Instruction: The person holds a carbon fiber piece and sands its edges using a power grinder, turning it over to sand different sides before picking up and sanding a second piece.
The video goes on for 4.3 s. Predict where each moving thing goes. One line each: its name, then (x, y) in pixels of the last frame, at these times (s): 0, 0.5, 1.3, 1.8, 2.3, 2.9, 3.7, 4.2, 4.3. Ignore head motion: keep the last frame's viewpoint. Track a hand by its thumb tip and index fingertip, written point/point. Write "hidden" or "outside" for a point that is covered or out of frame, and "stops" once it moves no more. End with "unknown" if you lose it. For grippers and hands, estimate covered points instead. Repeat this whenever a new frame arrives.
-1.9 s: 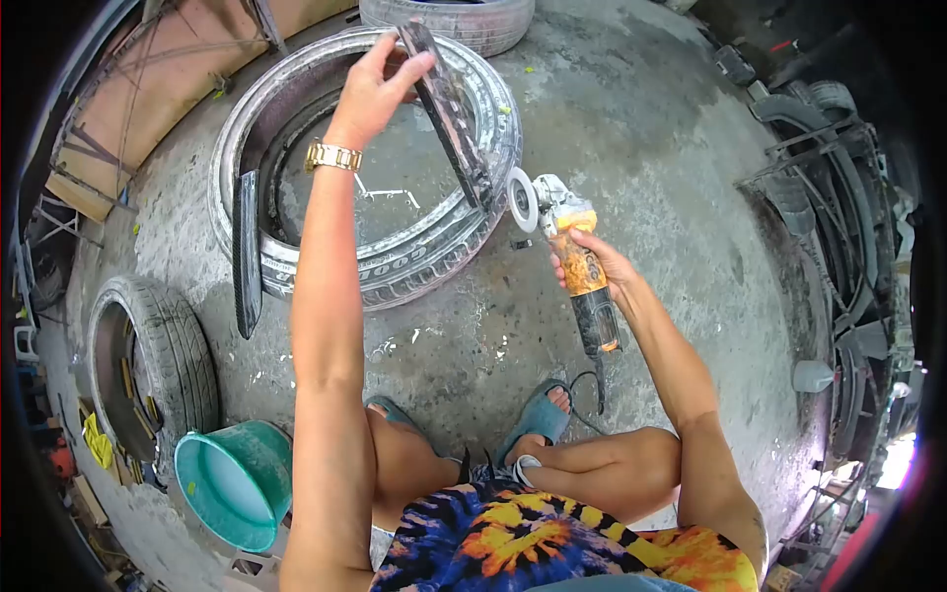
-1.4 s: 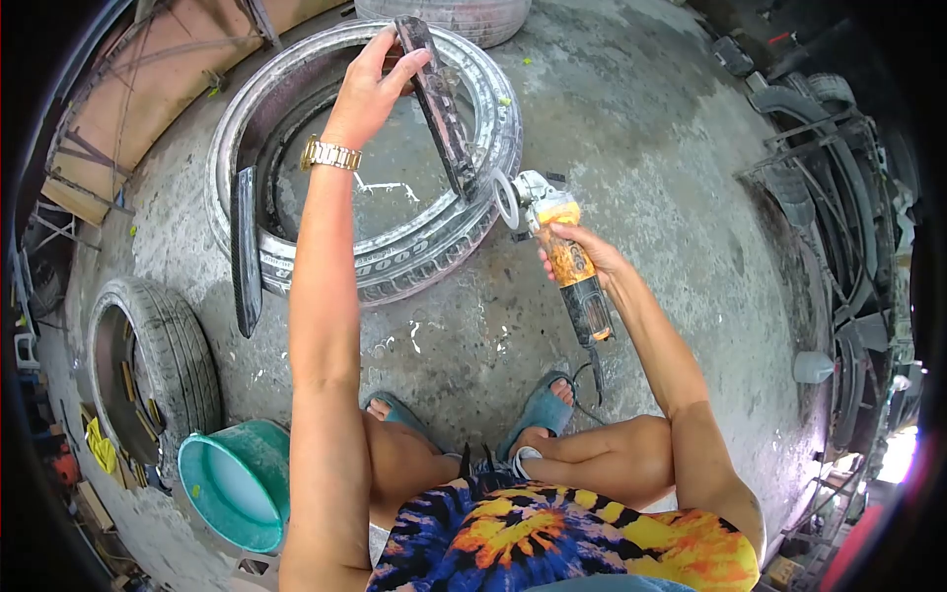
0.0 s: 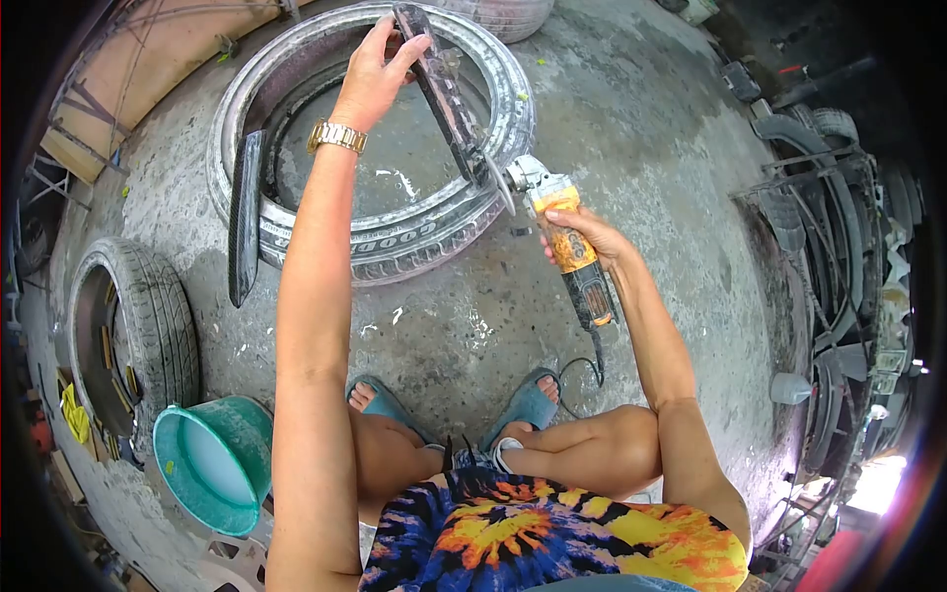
long black carbon fiber piece: (442, 93) (422, 102) (400, 109) (393, 113) (397, 112) (452, 90) (452, 91) (437, 91) (440, 90)
orange and black angle grinder: (567, 238) (562, 244) (555, 250) (548, 251) (554, 264) (557, 236) (566, 219) (555, 196) (553, 195)
left hand: (427, 39)/(418, 30) (391, 48)/(381, 43) (359, 62)/(351, 61) (346, 72)/(337, 74) (350, 69)/(346, 68) (439, 36)/(429, 14) (438, 37)/(425, 15) (416, 42)/(413, 18) (415, 41)/(412, 18)
right hand: (547, 213)/(544, 214) (542, 217)/(537, 220) (538, 218)/(527, 227) (536, 218)/(522, 229) (542, 233)/(529, 244) (541, 207)/(533, 216) (552, 189)/(545, 194) (532, 182)/(539, 163) (530, 182)/(537, 161)

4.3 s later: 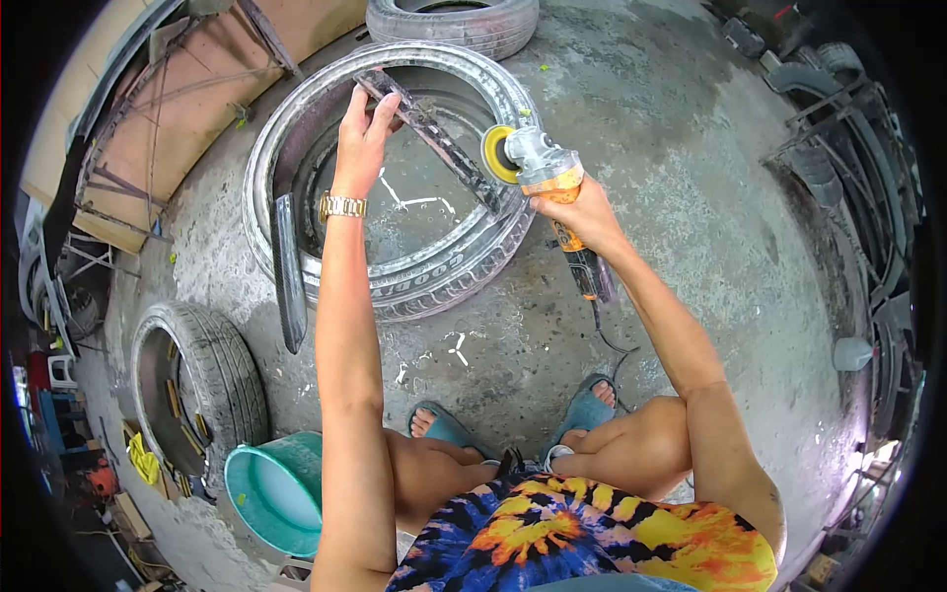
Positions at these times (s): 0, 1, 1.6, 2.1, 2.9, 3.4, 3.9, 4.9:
orange and black angle grinder: (564, 209) (561, 216) (563, 224) (562, 225) (554, 226) (550, 226) (550, 222) (561, 235)
left hand: (394, 94)/(387, 71) (405, 92)/(396, 70) (411, 87)/(403, 65) (397, 90)/(395, 77) (411, 85)/(404, 62) (410, 83)/(406, 70) stops
right hand: (537, 202)/(543, 177) (534, 205)/(539, 184) (535, 213)/(538, 201) (537, 206)/(542, 203) (530, 212)/(532, 206) (528, 208)/(532, 208) (526, 206)/(529, 204) (537, 213)/(538, 216)

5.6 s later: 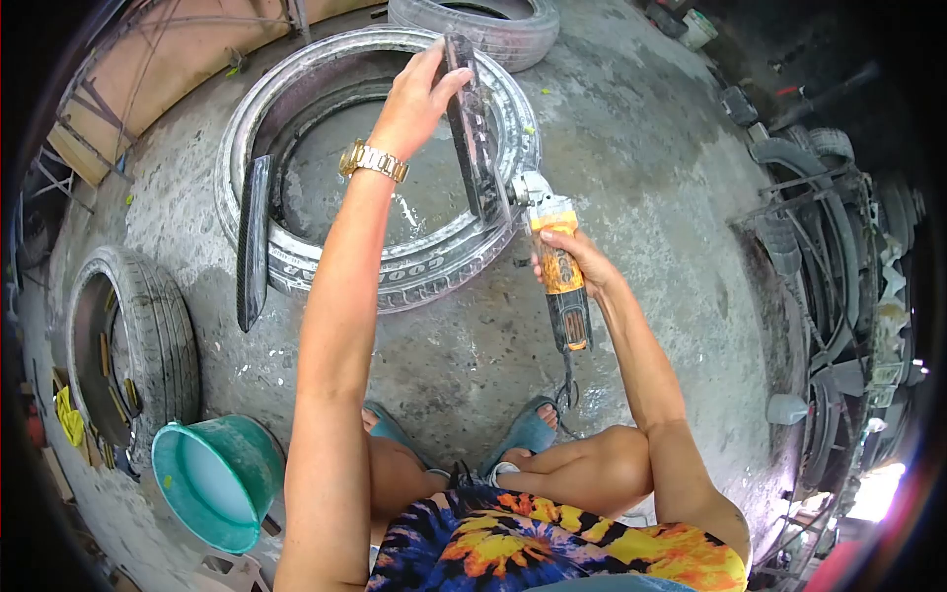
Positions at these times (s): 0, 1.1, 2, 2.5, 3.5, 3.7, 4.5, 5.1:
long black carbon fiber piece: (472, 126) (477, 126) (492, 128) (491, 130) (495, 131) (488, 129) (478, 130) (493, 134)
orange and black angle grinder: (558, 258) (565, 254) (574, 241) (573, 235) (574, 249) (570, 250) (561, 269) (599, 230)
left hand: (469, 75)/(450, 46) (482, 72)/(458, 37) (498, 83)/(485, 40) (500, 85)/(480, 44) (502, 80)/(494, 38) (490, 78)/(480, 45) (480, 78)/(460, 42) (482, 79)/(485, 39)
right hand: (543, 234)/(537, 233) (552, 227)/(542, 230) (565, 211)/(548, 216) (562, 209)/(549, 210) (563, 219)/(548, 223) (558, 221)/(544, 224) (546, 242)/(537, 245) (593, 194)/(573, 198)

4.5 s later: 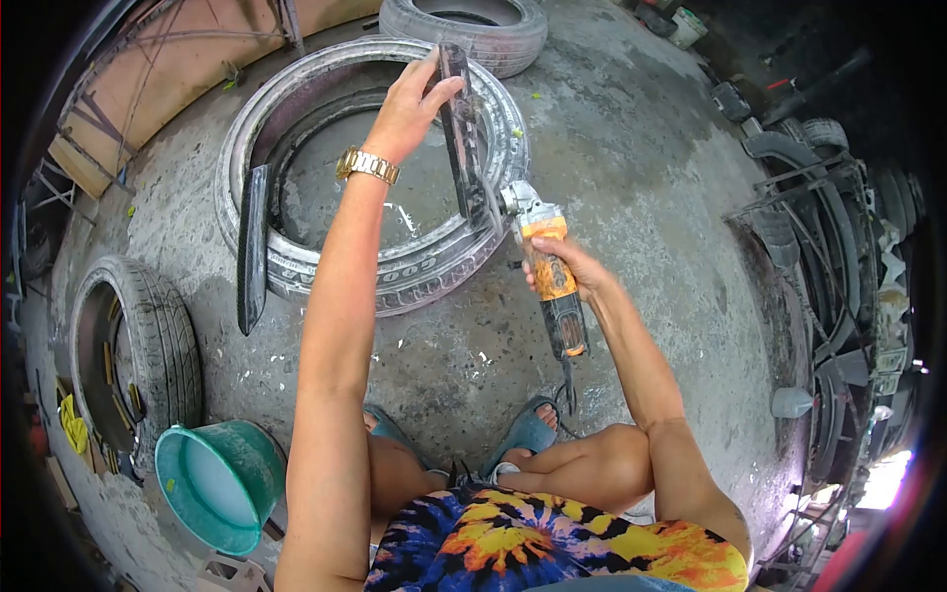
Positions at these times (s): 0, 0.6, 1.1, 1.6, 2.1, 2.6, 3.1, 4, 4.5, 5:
orange and black angle grinder: (550, 266) (584, 224) (559, 222) (554, 223) (561, 221) (560, 220) (556, 223) (562, 216) stops
left hand: (462, 83)/(442, 51) (463, 85)/(466, 46) (460, 91)/(464, 53) (470, 90)/(465, 50) (469, 92)/(464, 53) (473, 92)/(469, 51) (475, 93)/(471, 51) (477, 89)/(472, 57) (470, 91)/(465, 50) (467, 90)/(465, 50)
right hand: (534, 240)/(526, 244) (576, 189)/(558, 195) (547, 189)/(530, 196) (540, 192)/(524, 198) (548, 188)/(530, 194) (546, 189)/(531, 195) (541, 192)/(528, 196) (552, 183)/(534, 186) stops

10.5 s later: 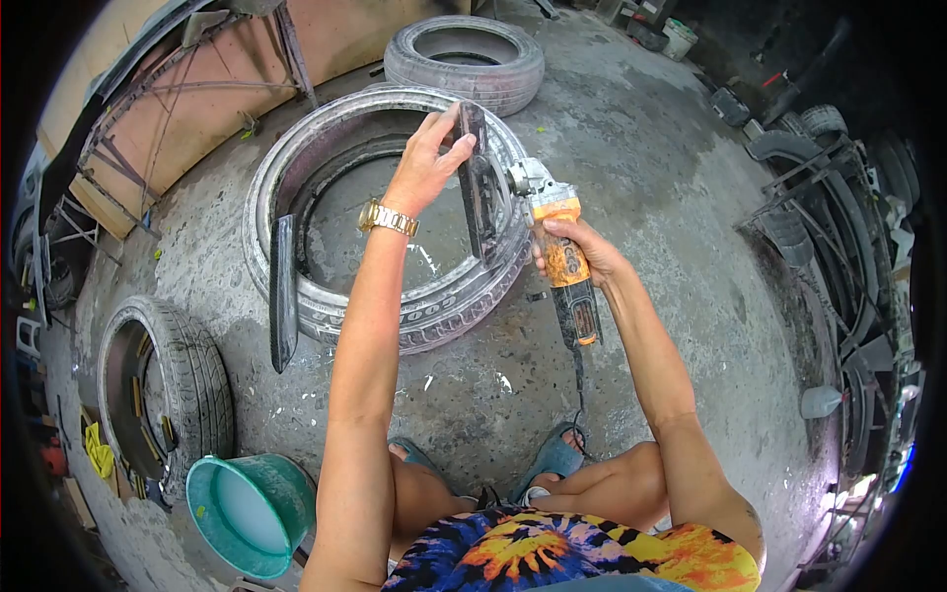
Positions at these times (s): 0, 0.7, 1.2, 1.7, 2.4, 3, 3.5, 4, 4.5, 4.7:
long black carbon fiber piece: (479, 181) (479, 180) (480, 180) (479, 179) (482, 181) (488, 182) (498, 192) (467, 203) (472, 211) (472, 212)
orange and black angle grinder: (564, 250) (572, 245) (568, 247) (566, 246) (568, 238) (578, 226) (609, 232) (612, 242) (584, 252) (589, 251)
left hand: (473, 140)/(461, 105) (471, 139)/(465, 101) (473, 138)/(468, 104) (473, 138)/(467, 102) (480, 143)/(475, 98) (490, 146)/(485, 98) (503, 156)/(509, 101) (487, 151)/(497, 99) (492, 162)/(493, 114) (495, 165)/(497, 115)
right hand: (546, 223)/(534, 224) (558, 216)/(544, 217) (552, 219)/(540, 221) (549, 218)/(536, 221) (552, 209)/(540, 210) (564, 198)/(550, 196) (598, 202)/(582, 200) (605, 210)/(586, 210) (572, 220)/(558, 223) (577, 219)/(563, 219)

